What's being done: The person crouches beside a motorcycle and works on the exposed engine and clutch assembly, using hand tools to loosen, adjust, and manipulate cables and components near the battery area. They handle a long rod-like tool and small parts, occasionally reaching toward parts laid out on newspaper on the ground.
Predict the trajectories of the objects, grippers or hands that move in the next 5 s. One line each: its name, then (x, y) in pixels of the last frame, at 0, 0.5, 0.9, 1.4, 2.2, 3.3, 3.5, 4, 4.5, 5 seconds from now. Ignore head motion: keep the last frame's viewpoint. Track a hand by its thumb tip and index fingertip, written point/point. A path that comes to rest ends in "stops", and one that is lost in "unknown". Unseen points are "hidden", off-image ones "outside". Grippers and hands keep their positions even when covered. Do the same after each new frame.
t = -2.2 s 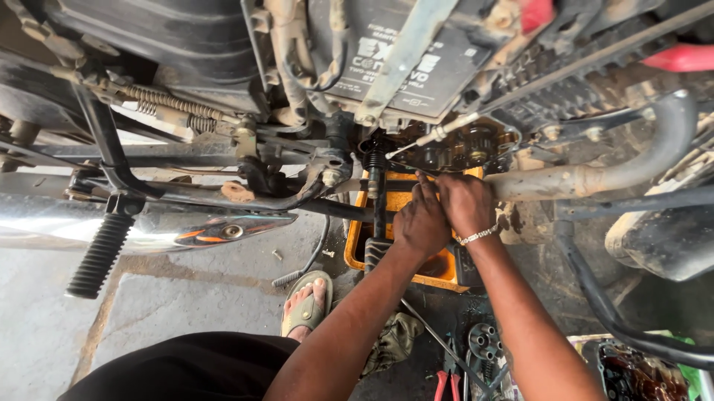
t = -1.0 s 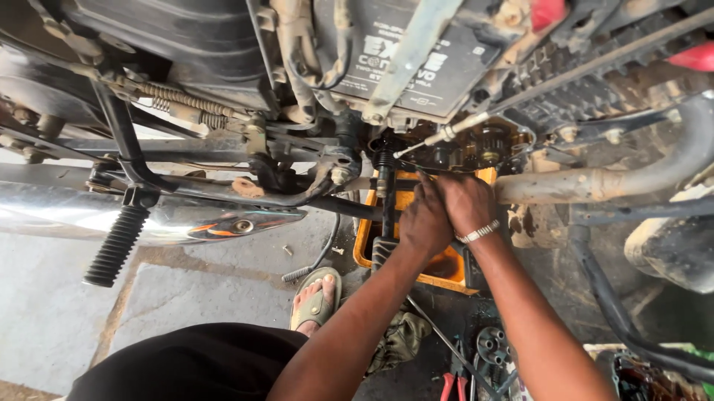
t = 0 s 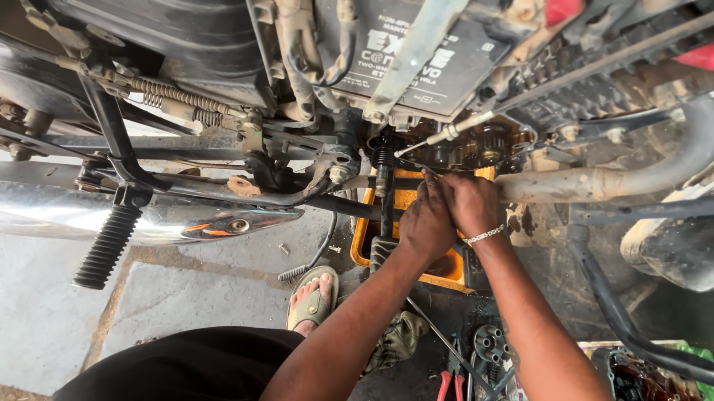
thin metal scraper blade: (433, 172) (431, 171) (429, 170) (432, 172) (428, 172) (429, 173) (427, 172) (426, 171) (439, 203) (431, 189)
left hand: (450, 218)/(419, 169) (450, 221)/(416, 168) (449, 220)/(415, 168) (450, 221)/(417, 169) (445, 221)/(413, 169) (447, 218)/(414, 168) (445, 216)/(412, 167) (443, 219)/(410, 170) (429, 195)/(432, 192) (406, 195)/(401, 192)
right hand: (443, 182)/(443, 185) (443, 180)/(443, 179) (441, 179)/(436, 176) (445, 184)/(440, 180) (440, 181)/(438, 183) (442, 182)/(442, 187) (439, 180)/(438, 185) (439, 183)/(438, 186) (448, 207)/(446, 201) (444, 198)/(444, 197)

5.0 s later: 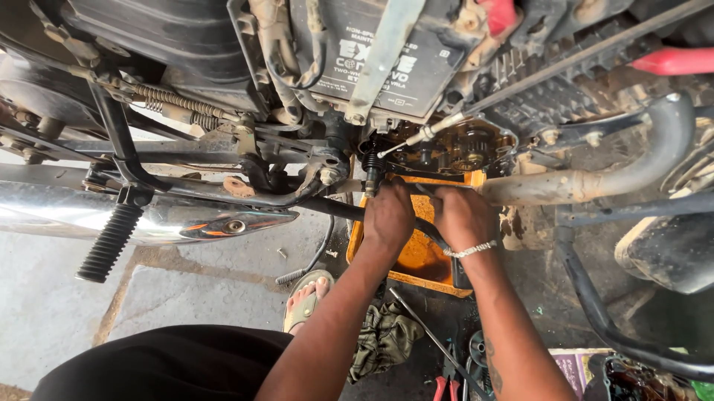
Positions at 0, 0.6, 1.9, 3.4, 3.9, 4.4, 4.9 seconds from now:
thin metal scraper blade: (425, 192) (406, 185) (400, 181) (398, 202) (401, 228) (410, 171) (471, 120)
left hand: (402, 198)/(398, 195) (391, 207)/(395, 198) (390, 191)/(395, 173) (373, 197)/(366, 181) (366, 221)/(372, 218) (378, 210)/(371, 207) (404, 154)/(395, 149)
right hand: (437, 200)/(438, 199) (402, 195)/(404, 193) (399, 186)/(399, 185) (407, 204)/(403, 203) (412, 236)/(409, 231) (416, 187)/(415, 187) (475, 127)/(484, 123)

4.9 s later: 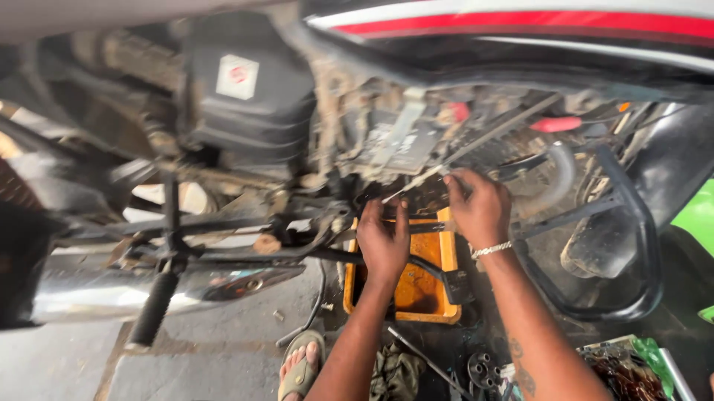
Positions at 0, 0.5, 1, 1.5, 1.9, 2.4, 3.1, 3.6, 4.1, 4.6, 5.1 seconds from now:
thin metal scraper blade: (445, 173) (466, 182) (445, 167) hidden hidden hidden hidden (417, 170) (413, 163) stops
left hand: (402, 203)/(394, 200) (432, 194)/(431, 189) (411, 230)/(408, 223) (420, 276)/(409, 258) (421, 272)/(409, 257) (421, 273)/(411, 250) (413, 283)/(402, 252) (417, 278)/(406, 251) (417, 276)/(410, 251) (425, 267)/(414, 255) (428, 268)/(419, 249)
right hand: (449, 177)/(454, 174) (473, 194)/(475, 174) (444, 178)/(443, 162) (434, 177)/(428, 164) (431, 184)/(425, 170) (430, 182)/(427, 168) (421, 181)/(421, 171) (421, 181)/(424, 167) (413, 179)/(415, 166) stops

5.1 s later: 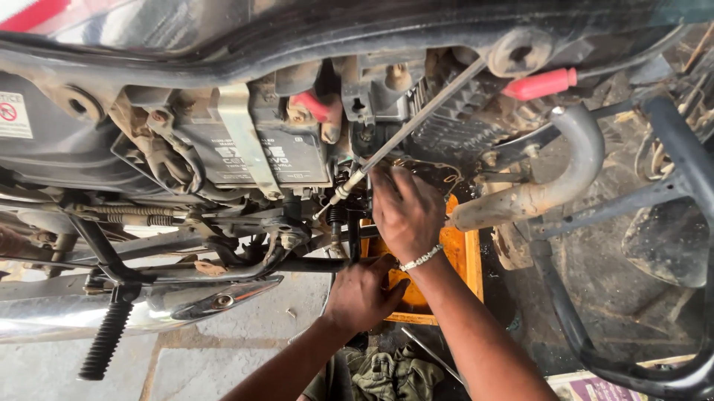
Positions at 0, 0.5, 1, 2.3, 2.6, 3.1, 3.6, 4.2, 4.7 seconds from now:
olive green rag: (394, 376) (394, 376) (394, 376) (394, 376) (372, 356) outside outside outside outside
left hand: (402, 285)/(394, 260) (400, 290)/(388, 256) (397, 290)/(388, 266) (444, 400)/(440, 371) (373, 368)/(373, 363) (490, 375)/(489, 357) outside outside outside
right hand: (375, 182)/(372, 166) (387, 177)/(380, 157) (378, 182)/(373, 159) (475, 307)/(436, 277) outside outside outside outside outside

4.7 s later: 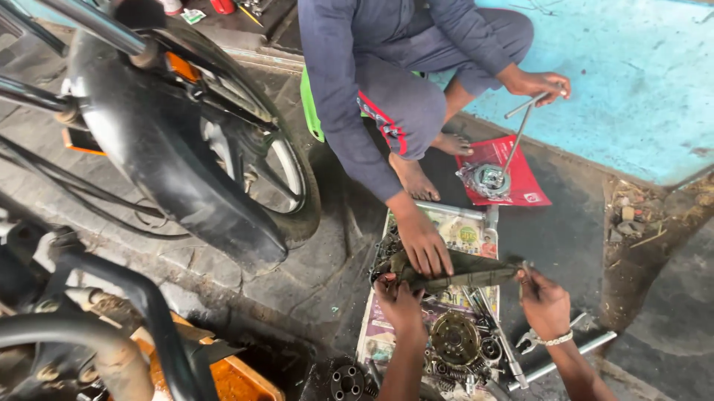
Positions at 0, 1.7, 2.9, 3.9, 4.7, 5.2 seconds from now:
olive green rag: (463, 271) (490, 176) hidden hidden hidden hidden
right hand: (519, 276)/(518, 265) (485, 239)/(487, 235) outside outside outside outside

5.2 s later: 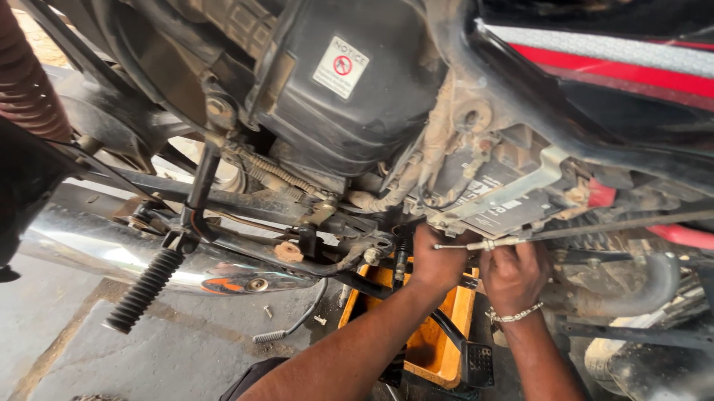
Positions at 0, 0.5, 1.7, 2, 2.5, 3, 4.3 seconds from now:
thin metal scraper blade: hidden hidden hidden hidden (529, 259) (552, 245) (552, 237)
left hand: (479, 230)/(480, 216) (476, 230)/(478, 218) (473, 229)/(475, 218) (473, 234)/(475, 225) (468, 226)/(466, 229) (463, 230)/(462, 224) (469, 221)/(466, 209)
right hand: (491, 244)/(490, 233) (491, 242)/(488, 231) (496, 240)/(497, 228) (503, 242)/(501, 234) (466, 271)/(481, 285) (484, 235)/(490, 227) (487, 223)/(498, 216)

